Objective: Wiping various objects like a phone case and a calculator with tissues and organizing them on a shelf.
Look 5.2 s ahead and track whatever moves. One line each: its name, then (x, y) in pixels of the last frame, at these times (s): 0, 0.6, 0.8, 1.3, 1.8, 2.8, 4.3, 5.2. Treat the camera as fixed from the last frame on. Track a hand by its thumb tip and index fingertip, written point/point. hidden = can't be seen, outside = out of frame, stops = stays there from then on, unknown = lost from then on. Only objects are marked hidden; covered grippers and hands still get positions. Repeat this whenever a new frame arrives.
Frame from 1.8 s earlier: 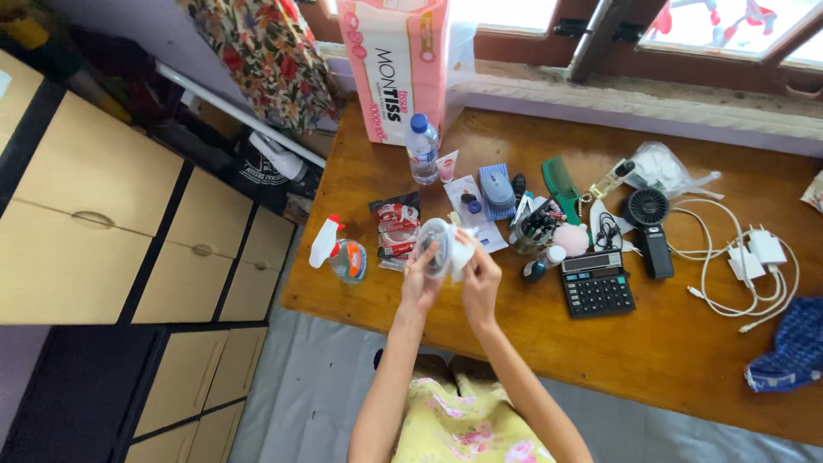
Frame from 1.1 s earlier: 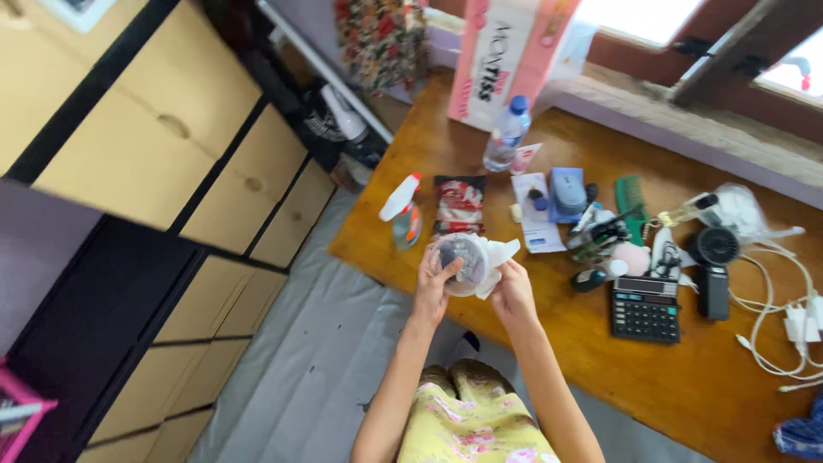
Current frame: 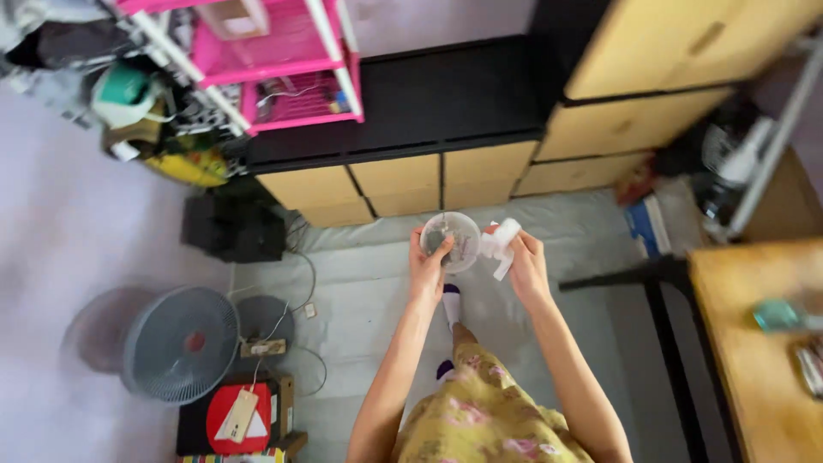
clear round plastic container: (450, 240) (339, 155) (282, 87) outside outside hidden hidden hidden
crumpled white tissue: (500, 244) (372, 165) (320, 103) outside outside (451, 142) outside outside
glass jar of pens and a black brush: outside outside outside outside outside outside outside (761, 422)
left hand: (450, 237)/(434, 228) (316, 158)/(323, 148) (248, 87)/(259, 75) outside outside (448, 129)/(459, 122) (763, 444)/(798, 429) outside
right hand: (506, 235)/(491, 231) (355, 151)/(362, 148) (303, 80)/(311, 80) outside outside (463, 136)/(467, 133) outside outside

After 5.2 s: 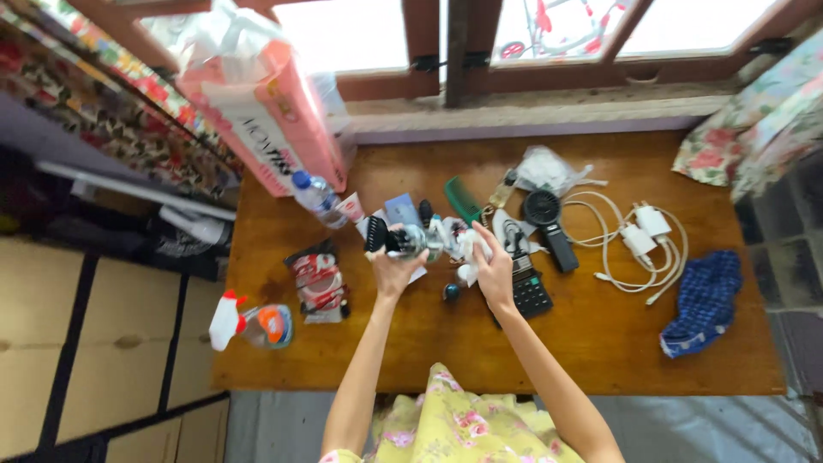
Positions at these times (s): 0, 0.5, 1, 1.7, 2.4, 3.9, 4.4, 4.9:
crumpled white tissue: (472, 255) (404, 240) (383, 254) (438, 250) (409, 290) (421, 245) (413, 256) (397, 248)
glass jar of pens and a black brush: (409, 240) (391, 261) (379, 264) (405, 252) (390, 265) (409, 256) (393, 257) (394, 260)
left hand: (428, 252)/(406, 230) (416, 273)/(389, 241) (408, 281)/(379, 240) (403, 257)/(386, 234) (362, 259)/(377, 239) (393, 252)/(397, 236) (396, 253)/(381, 240) (371, 250)/(389, 235)
right hand: (472, 245)/(471, 223) (415, 236)/(404, 224) (391, 261)/(381, 240) (440, 250)/(435, 242) (416, 304)/(405, 268) (418, 262)/(427, 226) (411, 275)/(415, 244) (396, 268)/(406, 229)

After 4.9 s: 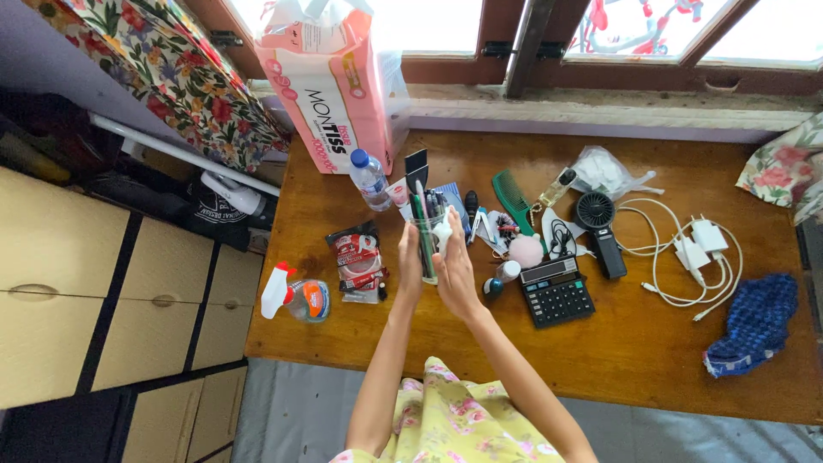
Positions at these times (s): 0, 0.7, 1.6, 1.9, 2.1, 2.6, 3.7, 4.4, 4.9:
crumpled white tissue: (442, 230) (449, 223) (443, 270) (450, 265) (450, 265) (449, 263) hidden (390, 326) hidden
glass jar of pens and a black brush: (430, 242) (428, 233) (418, 230) (426, 234) (419, 235) (394, 244) (378, 283) (259, 449) outside
left hand: (413, 229)/(430, 217) (434, 234)/(420, 209) (415, 229)/(399, 205) (429, 237)/(408, 214) (424, 241)/(404, 220) (410, 249)/(385, 229) (406, 294)/(386, 257) (298, 435)/(253, 394) outside
right hand: (439, 250)/(453, 213) (457, 223)/(442, 218) (452, 246)/(437, 238) (458, 241)/(441, 238) (457, 242)/(442, 241) (458, 248)/(442, 256) (396, 308)/(394, 258) (299, 437)/(275, 388) outside

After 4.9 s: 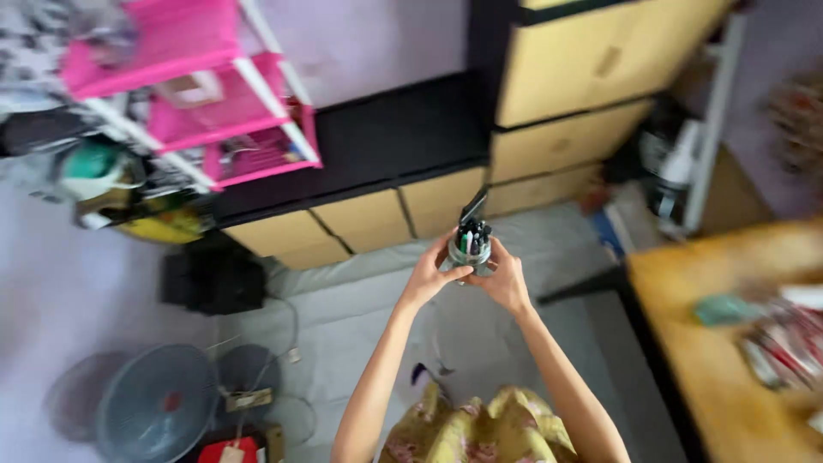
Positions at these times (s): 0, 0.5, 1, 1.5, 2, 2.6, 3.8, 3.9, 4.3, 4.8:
glass jar of pens and a black brush: (469, 252) (312, 226) (196, 120) (97, 9) outside outside outside outside hidden hidden
left hand: (470, 270)/(457, 228) (324, 240)/(304, 211) (206, 138)/(188, 117) (97, 49)/(92, 35) (118, 18)/(117, 10) (133, 18)/(117, 3) (149, 44)/(161, 37) (174, 55)/(184, 46) (332, 170)/(345, 166) (486, 320)/(500, 320)
right hand: (462, 276)/(477, 236) (329, 251)/(334, 219) (215, 148)/(214, 111) (111, 36)/(135, 9) (134, 22)/outside (151, 25)/outside (157, 34)/(153, 25) (183, 49)/(183, 42) (333, 172)/(337, 167) (489, 323)/(495, 323)

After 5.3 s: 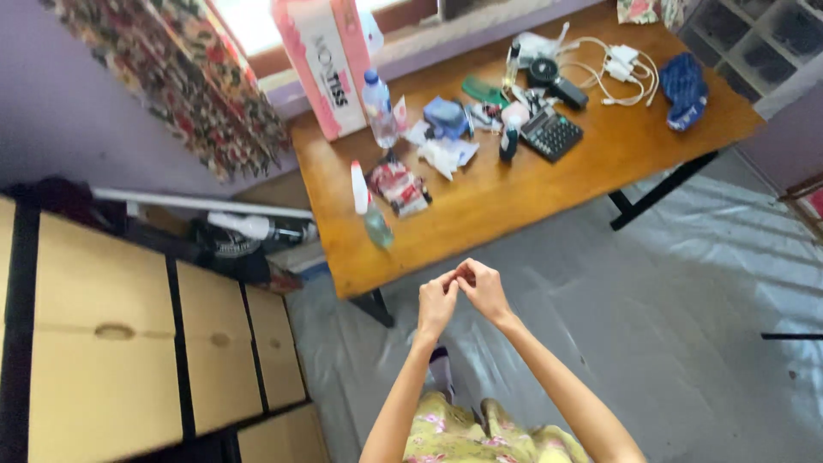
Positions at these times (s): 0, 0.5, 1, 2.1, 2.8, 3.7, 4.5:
crumpled white tissue: (441, 156) (441, 156) (459, 144) (469, 151) (473, 145) (482, 151) (529, 114)
left hand: (455, 279)/(455, 267) (455, 194)/(454, 188) (453, 165)/(449, 161) (463, 150)/(461, 150) (474, 151)/(468, 146) (475, 151)/(470, 146) (480, 136)/(482, 133)
right hand: (456, 273)/(457, 269) (455, 194)/(456, 191) (465, 149)/(454, 134) (464, 144)/(458, 140) (469, 137)/(470, 142) (475, 143)/(472, 143) (532, 111)/(525, 108)

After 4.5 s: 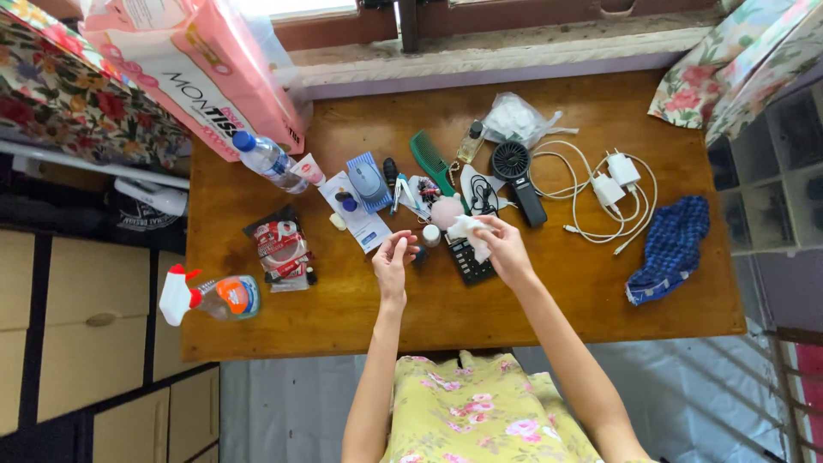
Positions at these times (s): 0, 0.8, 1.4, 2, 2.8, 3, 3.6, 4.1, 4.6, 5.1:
crumpled white tissue: (468, 234) (519, 233) (527, 231) (524, 236) (456, 202) (415, 221) (320, 261) (306, 248) (285, 295) (334, 297)
black calculator: (471, 255) (471, 255) (496, 229) (502, 234) (461, 229) (442, 218) (314, 261) (285, 272) (292, 257) (294, 253)
left hand: (402, 239)/(408, 232) (422, 232)/(427, 227) (481, 250)/(463, 236) (477, 235)/(463, 238) (442, 229)/(440, 216) (416, 241)/(409, 221) (334, 269)/(330, 255) (316, 270)/(316, 259) (317, 271)/(323, 261) (312, 262)/(322, 258)
right hand: (475, 230)/(469, 219) (520, 216)/(515, 225) (530, 220)/(524, 216) (524, 239)/(522, 226) (467, 223)/(442, 203) (438, 239)/(410, 222) (350, 273)/(321, 251) (329, 259)/(311, 237) (319, 284)/(304, 268) (371, 302)/(335, 286)

